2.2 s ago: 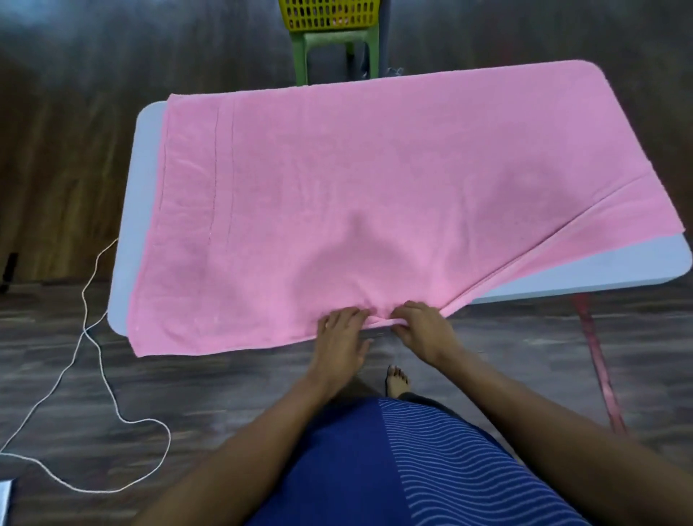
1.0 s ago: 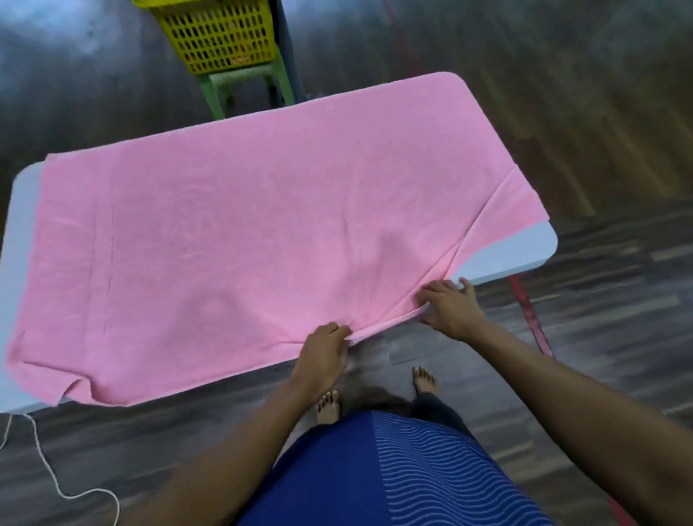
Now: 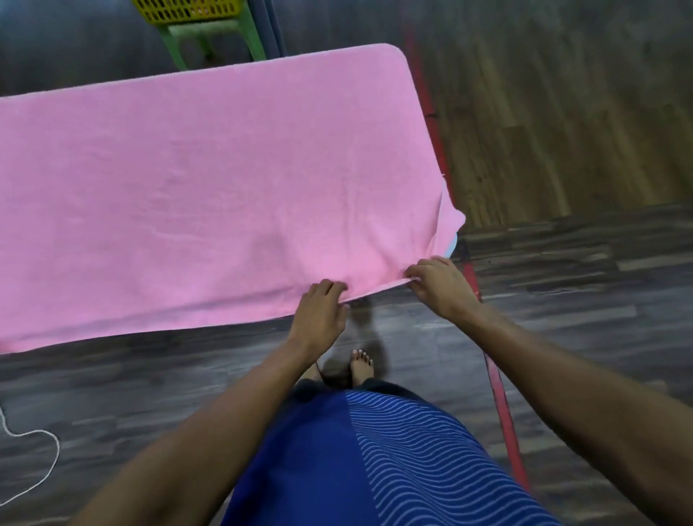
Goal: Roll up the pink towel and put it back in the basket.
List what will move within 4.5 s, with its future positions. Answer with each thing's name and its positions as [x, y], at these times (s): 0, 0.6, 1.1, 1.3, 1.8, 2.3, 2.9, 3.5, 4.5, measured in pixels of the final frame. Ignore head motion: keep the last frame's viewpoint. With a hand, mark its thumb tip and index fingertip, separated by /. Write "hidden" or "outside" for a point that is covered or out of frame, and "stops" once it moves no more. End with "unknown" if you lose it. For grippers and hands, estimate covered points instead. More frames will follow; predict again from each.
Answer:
pink towel: [217, 195] [239, 195] [209, 199] [209, 199] [209, 199] [209, 199] [209, 199] [209, 199] [227, 228]
left hand: [343, 306]/[345, 289] [386, 299]/[389, 300] [311, 261]/[318, 262] [215, 263]/[227, 263] outside outside outside outside outside
right hand: [411, 282]/[406, 275] [448, 293]/[440, 290] [374, 254]/[362, 255] [281, 242]/[268, 246] outside outside outside outside outside

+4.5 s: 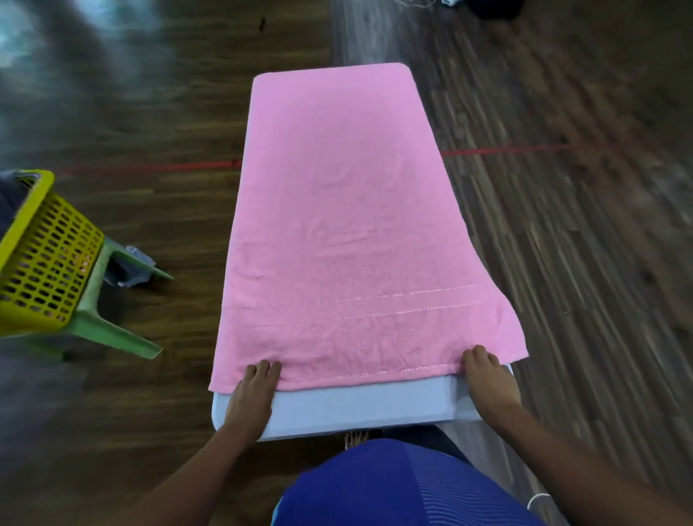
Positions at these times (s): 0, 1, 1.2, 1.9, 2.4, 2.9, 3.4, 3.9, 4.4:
left hand: [250, 413]/[271, 378] [258, 390]/[253, 379] [254, 403]/[261, 384] [245, 385]/[244, 394] [248, 388]/[257, 374] [248, 386]/[253, 380] [246, 380]/[252, 373] [254, 379]/[253, 383] [256, 395]/[260, 373]
right hand: [487, 401]/[477, 376] [479, 360]/[483, 355] [482, 377]/[474, 365] [469, 361]/[465, 371] [469, 365]/[460, 348] [469, 364]/[464, 359] [466, 357]/[468, 352] [465, 358]/[463, 360] [463, 370]/[460, 357]

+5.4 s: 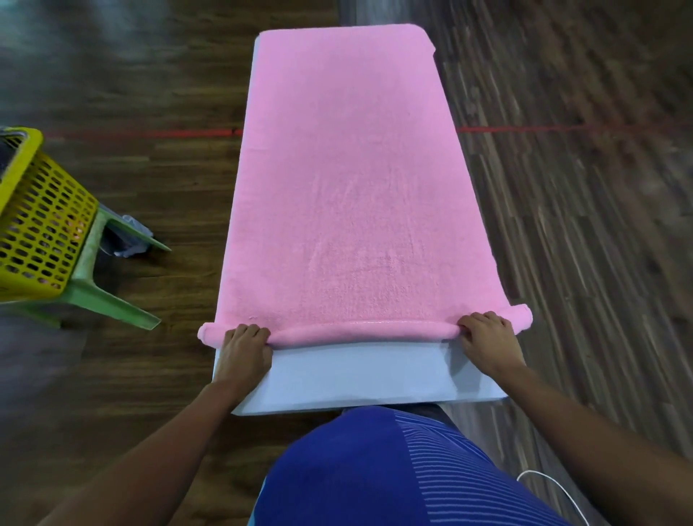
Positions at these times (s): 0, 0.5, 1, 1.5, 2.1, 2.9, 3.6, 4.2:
pink towel: [355, 195] [356, 196] [356, 199] [355, 196] [354, 196] [355, 201] [356, 205] [354, 211]
left hand: [260, 353]/[262, 351] [260, 362]/[265, 342] [263, 333]/[261, 334] [263, 346]/[264, 342] [263, 363]/[269, 337] [260, 352]/[266, 330] [262, 360]/[270, 332] [262, 334]/[266, 324]
right hand: [468, 332]/[465, 333] [469, 354]/[462, 328] [467, 331]/[467, 325] [462, 335]/[462, 337] [466, 347]/[460, 325] [463, 341]/[456, 325] [465, 347]/[457, 322] [468, 339]/[461, 324]

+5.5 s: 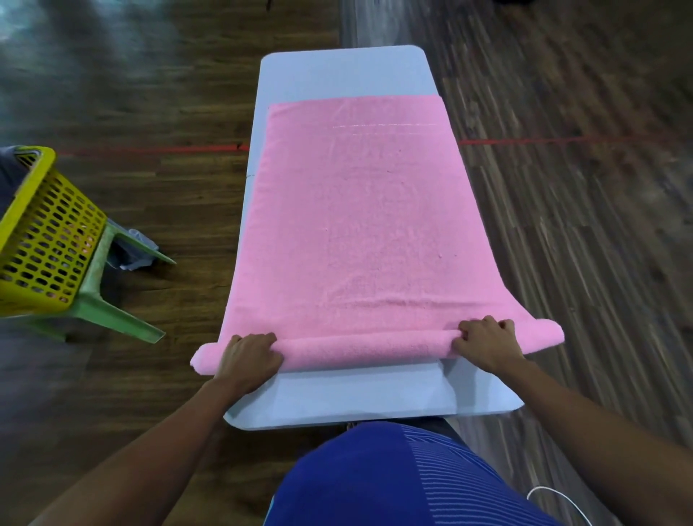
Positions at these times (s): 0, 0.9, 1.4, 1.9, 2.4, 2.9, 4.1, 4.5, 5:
pink towel: [363, 244] [364, 240] [363, 240] [367, 249] [368, 263] [369, 254] [373, 270] [372, 268] [375, 283]
left hand: [275, 349]/[270, 352] [271, 336]/[272, 326] [276, 346]/[276, 337] [277, 343]/[277, 332] [285, 354]/[278, 353] [273, 357]/[275, 332] [272, 331]/[273, 313] [275, 350]/[277, 326] [274, 322]/[275, 315]
right hand: [461, 336]/[465, 335] [463, 327]/[462, 319] [458, 334]/[454, 321] [459, 344]/[458, 331] [456, 338]/[460, 339] [468, 349]/[458, 322] [453, 321]/[453, 306] [462, 347]/[455, 320] [460, 312]/[464, 308]

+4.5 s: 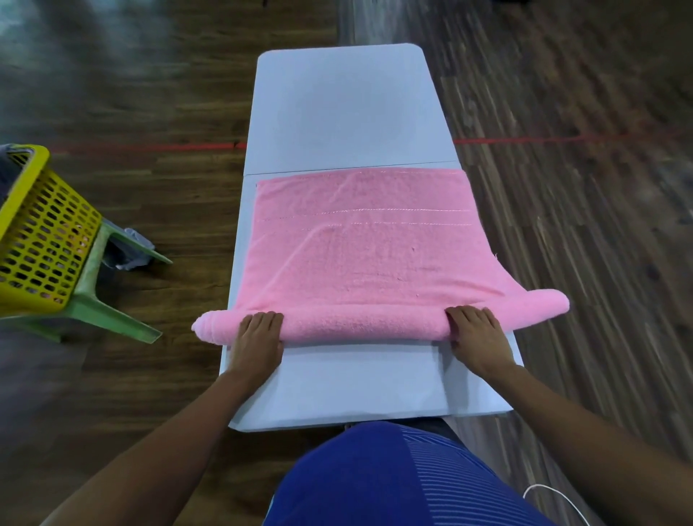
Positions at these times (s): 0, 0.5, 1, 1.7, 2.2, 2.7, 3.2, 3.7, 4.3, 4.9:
pink towel: [370, 269] [373, 284] [370, 294] [372, 296] [373, 305] [370, 318] [372, 310] [375, 300] [375, 292] [373, 259]
left hand: [273, 351]/[275, 327] [271, 323]/[273, 317] [293, 348]/[286, 340] [289, 346]/[285, 330] [288, 323]/[288, 314] [297, 343]/[294, 324] [291, 338]/[290, 319] [288, 330]/[287, 296] [281, 319]/[272, 284] [353, 288]/[323, 286]
right hand: [460, 347]/[453, 320] [458, 313]/[462, 309] [445, 341]/[447, 328] [450, 340]/[446, 319] [448, 311]/[445, 309] [444, 329]/[444, 316] [449, 331]/[443, 308] [448, 326]/[444, 291] [454, 306]/[462, 275] [392, 283]/[417, 278]

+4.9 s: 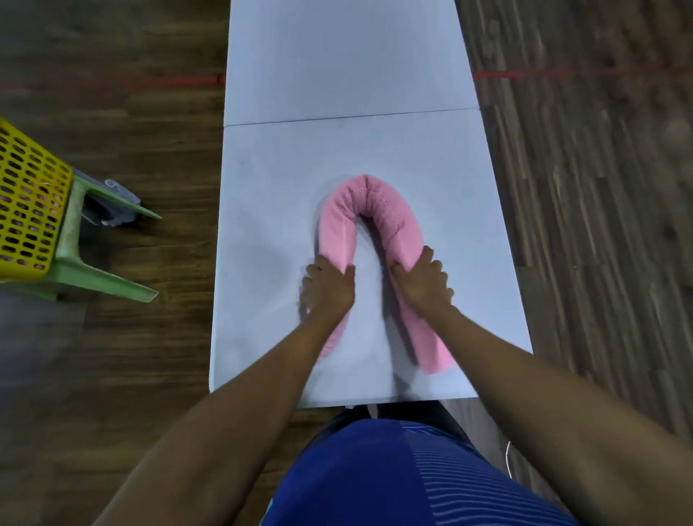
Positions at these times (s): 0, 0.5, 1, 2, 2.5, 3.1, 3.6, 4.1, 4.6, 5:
pink towel: [374, 233] [372, 269] [371, 294] [84, 439] outside outside outside outside outside outside
left hand: [351, 266]/[317, 262] [368, 328]/[353, 295] [309, 354]/[291, 323] outside outside outside outside outside outside outside
right hand: [395, 262]/[423, 254] [339, 282]/[411, 250] [365, 324]/[399, 263] [37, 495]/[48, 403] outside outside outside outside outside outside

